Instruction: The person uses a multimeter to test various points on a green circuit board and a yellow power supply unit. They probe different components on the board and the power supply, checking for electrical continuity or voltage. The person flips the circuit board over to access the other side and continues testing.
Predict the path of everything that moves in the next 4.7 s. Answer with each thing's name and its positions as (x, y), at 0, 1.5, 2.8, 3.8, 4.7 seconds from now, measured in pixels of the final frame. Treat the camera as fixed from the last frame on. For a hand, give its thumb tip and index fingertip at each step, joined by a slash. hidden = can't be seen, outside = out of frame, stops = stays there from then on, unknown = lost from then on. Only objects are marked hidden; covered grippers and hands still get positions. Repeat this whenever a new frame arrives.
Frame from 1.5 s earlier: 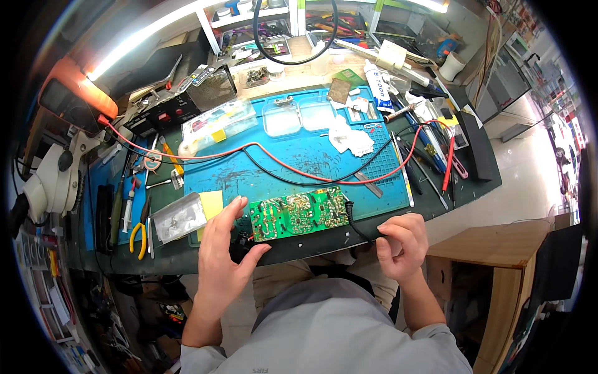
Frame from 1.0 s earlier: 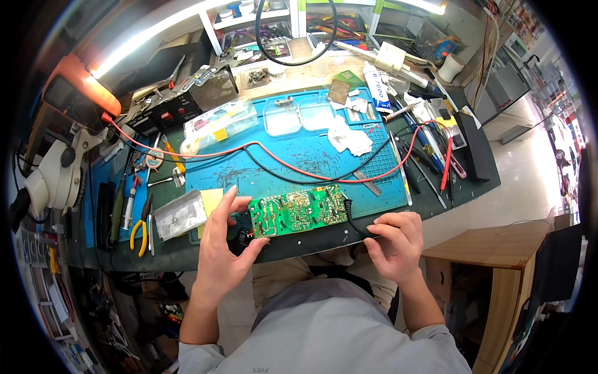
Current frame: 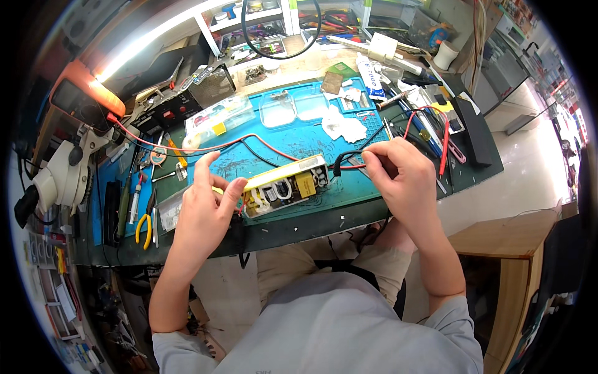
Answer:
red multimeter probe: (445, 150) (441, 149) (467, 110) (469, 145) (419, 174)
left hand: (240, 182)/(219, 157) (256, 228)/(254, 181) (276, 222)/(261, 173) (99, 105)/(110, 117) (87, 113)/(109, 125)
right hand: (369, 156)/(372, 155) (439, 147)/(450, 147) (462, 111)/(468, 110) (468, 135)/(465, 127) (425, 159)/(417, 154)

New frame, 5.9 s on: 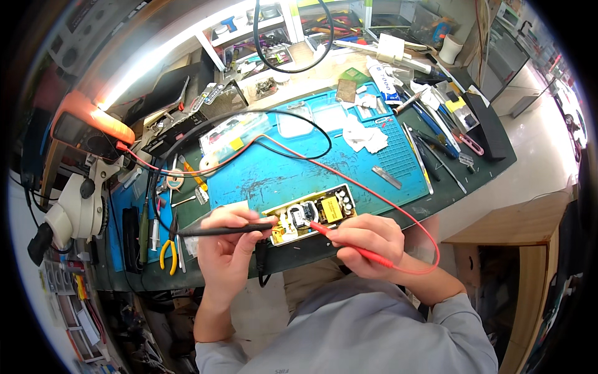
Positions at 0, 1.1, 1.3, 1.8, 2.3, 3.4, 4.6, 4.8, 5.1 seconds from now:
red multimeter probe: (351, 246) (347, 260) (348, 258) (342, 245) (342, 242) (347, 234) stops
black multimeter probe: (227, 229) (265, 270) (267, 270) (280, 264) (288, 265) (299, 249) (306, 252) stops
left hand: (259, 234)/(242, 220) (287, 247)/(285, 244) (286, 248)/(288, 243) (290, 246)/(293, 239) (293, 252)/(298, 241) (298, 242)/(300, 233) stops
right hand: (330, 251)/(333, 235) (319, 264)/(330, 248) (316, 259)/(329, 246) (312, 245)/(323, 233) (315, 240)/(325, 235) (322, 231)/(332, 230) stops

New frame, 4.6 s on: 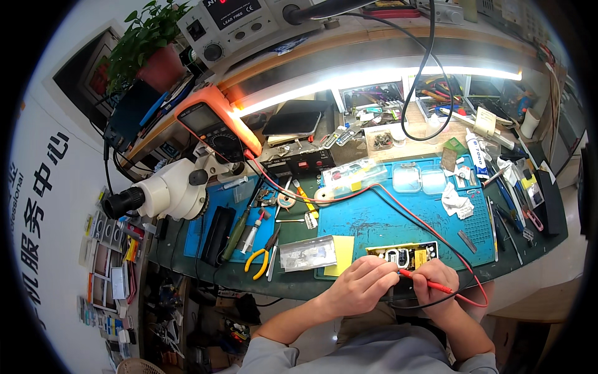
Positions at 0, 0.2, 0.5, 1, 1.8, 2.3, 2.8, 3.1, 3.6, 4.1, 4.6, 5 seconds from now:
red multimeter probe: (426, 282) (426, 282) (427, 282) (426, 283) (439, 290) (433, 290) (454, 296) (452, 288) (504, 235) (492, 226) stops
black multimeter probe: (391, 290) (390, 290) (391, 290) (379, 286) (357, 278) (365, 284) (353, 280) (415, 285) (495, 226) (494, 230) (490, 237) (491, 237)
right hand: (409, 275)/(415, 277) (408, 275)/(415, 277) (408, 275)/(415, 277) (408, 276)/(415, 277) (424, 279)/(429, 281) (417, 279)/(420, 278) (446, 294)/(441, 288) (435, 291)/(437, 276) (505, 229)/(497, 232) (499, 241)/(490, 246) (487, 248)/(488, 247) (486, 248)/(488, 248)

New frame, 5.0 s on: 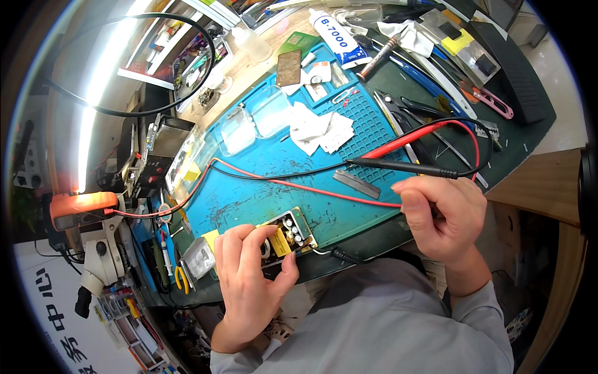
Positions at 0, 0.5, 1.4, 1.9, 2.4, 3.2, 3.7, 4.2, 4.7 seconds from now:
black multimeter probe: (402, 167) (391, 157) (386, 160) (385, 159) (374, 153) (368, 150) (368, 155) (397, 158) (397, 162)
left hand: (282, 258)/(271, 233) (285, 257)/(272, 232) (279, 259)/(269, 234) (272, 257)/(266, 233) (268, 248)/(259, 225) (263, 249)/(257, 225) (264, 253)/(257, 228) (264, 258)/(257, 231) (275, 263)/(259, 232)
right hand: (397, 190)/(401, 188) (417, 177)/(411, 152) (399, 182)/(396, 159) (401, 175)/(396, 159) (397, 163)/(393, 156) (391, 164)/(388, 155) (392, 172)/(389, 165) (393, 182)/(390, 174) (393, 186)/(392, 174)

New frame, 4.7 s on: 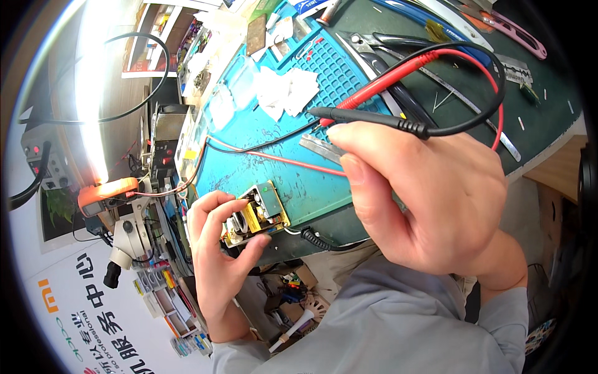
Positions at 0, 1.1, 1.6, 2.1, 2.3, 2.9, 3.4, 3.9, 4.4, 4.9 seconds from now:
black multimeter probe: (366, 118) (339, 111) (349, 115) (328, 132) (324, 147) stops
left hand: (264, 238)/(242, 206) (271, 247)/(254, 205) (206, 201)/(204, 189) (229, 215)/(210, 199) (218, 207)/(205, 196) (200, 205)/(188, 193) (219, 214)/(204, 201) (269, 260)/(260, 228) (268, 248)/(267, 228) (262, 260)/(245, 216)
right hand: (364, 153)/(351, 136) (380, 127)/(369, 114) (396, 135)/(379, 120) (390, 181)/(354, 177) (393, 203)/(354, 202) (397, 195)/(368, 194) (398, 197)/(372, 192) (387, 197)/(362, 192) (390, 197)/(365, 192) (396, 191)/(373, 181)

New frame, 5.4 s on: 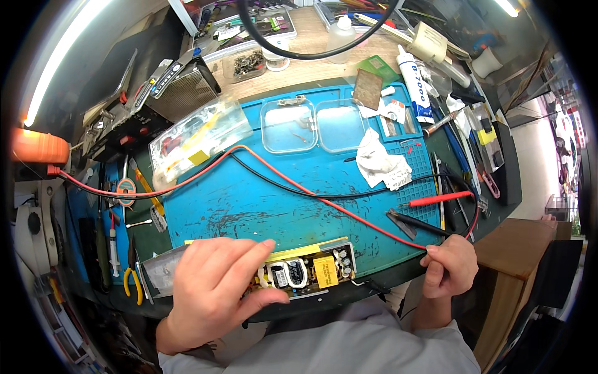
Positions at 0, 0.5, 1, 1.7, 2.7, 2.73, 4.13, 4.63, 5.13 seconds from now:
left hand: (281, 296)/(267, 247) (285, 309)/(293, 268) (288, 304)/(291, 265) (285, 300)/(293, 258) (277, 288)/(287, 247) (277, 287)/(287, 247) (289, 301)/(276, 242) (294, 297)/(292, 251) (294, 301)/(293, 252)
right hand: (432, 252)/(429, 247) (430, 251)/(429, 247) (432, 250)/(429, 245) (433, 248)/(432, 239) (433, 236)/(432, 233) (433, 235)/(432, 233) (433, 249)/(430, 244) stops

